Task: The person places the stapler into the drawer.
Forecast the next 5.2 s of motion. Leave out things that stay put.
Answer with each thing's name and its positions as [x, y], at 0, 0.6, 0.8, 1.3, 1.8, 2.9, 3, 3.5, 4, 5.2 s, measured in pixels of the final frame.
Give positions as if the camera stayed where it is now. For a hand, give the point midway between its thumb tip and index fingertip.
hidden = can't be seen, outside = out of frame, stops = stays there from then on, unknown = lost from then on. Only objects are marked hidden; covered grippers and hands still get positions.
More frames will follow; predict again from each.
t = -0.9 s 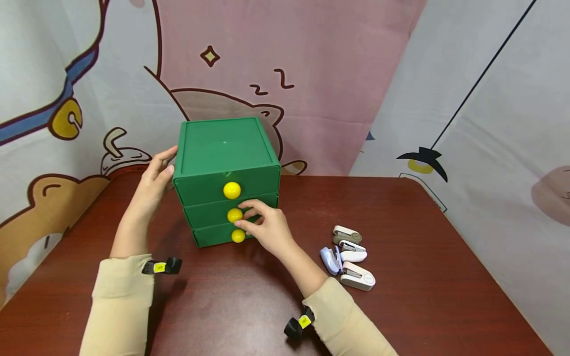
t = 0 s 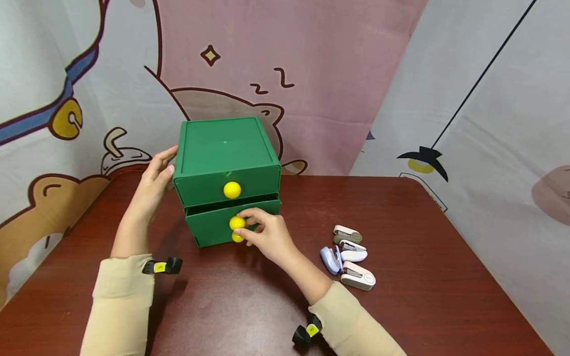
green drawer with yellow knob: [233, 218] [237, 239] [237, 245] [240, 254] stops
right hand: [242, 226] [244, 250] [246, 257] [249, 267] [256, 263] [336, 227] [340, 225] [356, 227] [356, 234] [353, 226]

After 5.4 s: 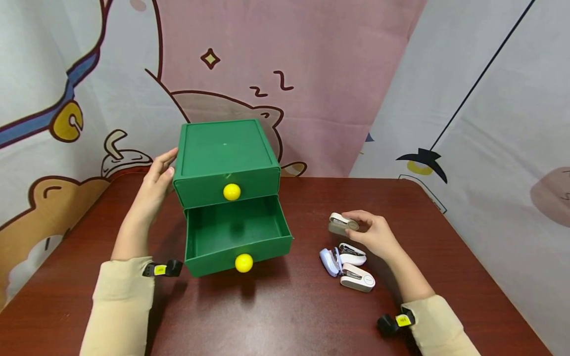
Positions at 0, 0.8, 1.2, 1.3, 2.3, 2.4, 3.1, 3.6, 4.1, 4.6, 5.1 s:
gray and cream mini stapler: [344, 224] [318, 215] [293, 214] [287, 213] [262, 219] [263, 220] [261, 232] stops
right hand: [351, 224] [326, 217] [302, 216] [296, 216] [269, 221] [269, 221] [277, 217] [301, 226] [319, 241] [333, 252] [333, 260]

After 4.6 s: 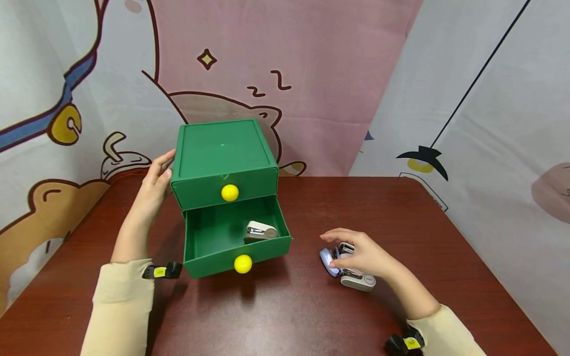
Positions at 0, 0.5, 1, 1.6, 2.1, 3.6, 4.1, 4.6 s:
light blue mini stapler: [330, 262] [331, 261] [331, 261] [329, 259] [327, 254] [269, 222] [247, 220] [237, 223]
right hand: [332, 252] [333, 260] [332, 264] [329, 261] [328, 255] [268, 224] [245, 221] [236, 225]

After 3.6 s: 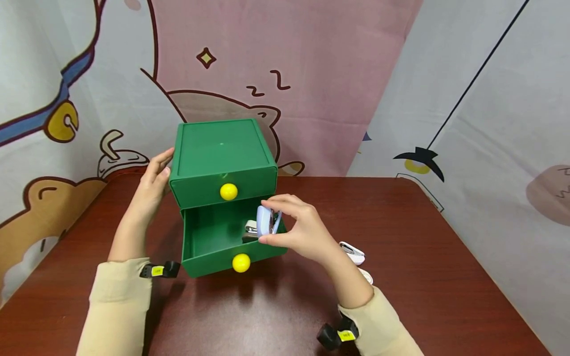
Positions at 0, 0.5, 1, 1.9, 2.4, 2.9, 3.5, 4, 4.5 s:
light blue mini stapler: [268, 222] [246, 219] [236, 223] [228, 236] stops
right hand: [266, 223] [244, 220] [235, 225] [246, 221] [276, 228] [312, 236] [343, 245] [351, 250] [349, 252]

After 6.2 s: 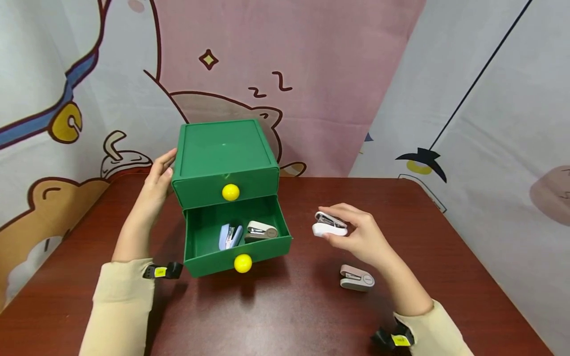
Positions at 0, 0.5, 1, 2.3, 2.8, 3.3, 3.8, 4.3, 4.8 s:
white mini stapler: [330, 224] [303, 221] [264, 225] [204, 238] [203, 246] stops
right hand: [328, 224] [301, 222] [260, 225] [200, 238] [201, 236] [212, 236] [237, 259] [250, 270] [246, 268]

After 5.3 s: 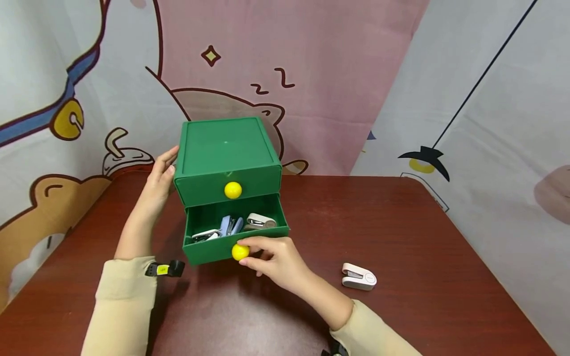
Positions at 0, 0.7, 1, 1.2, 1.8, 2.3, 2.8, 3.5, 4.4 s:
green drawer with yellow knob: [237, 245] [233, 215] [233, 210] stops
green drawer with yellow knob: hidden [236, 233] [236, 233] [236, 233] [236, 233] [236, 232] [236, 236] [240, 260] [241, 260]
right hand: [244, 256] [241, 222] [240, 216] [241, 216] [247, 229] [243, 236] [243, 242] [247, 268] [289, 263]

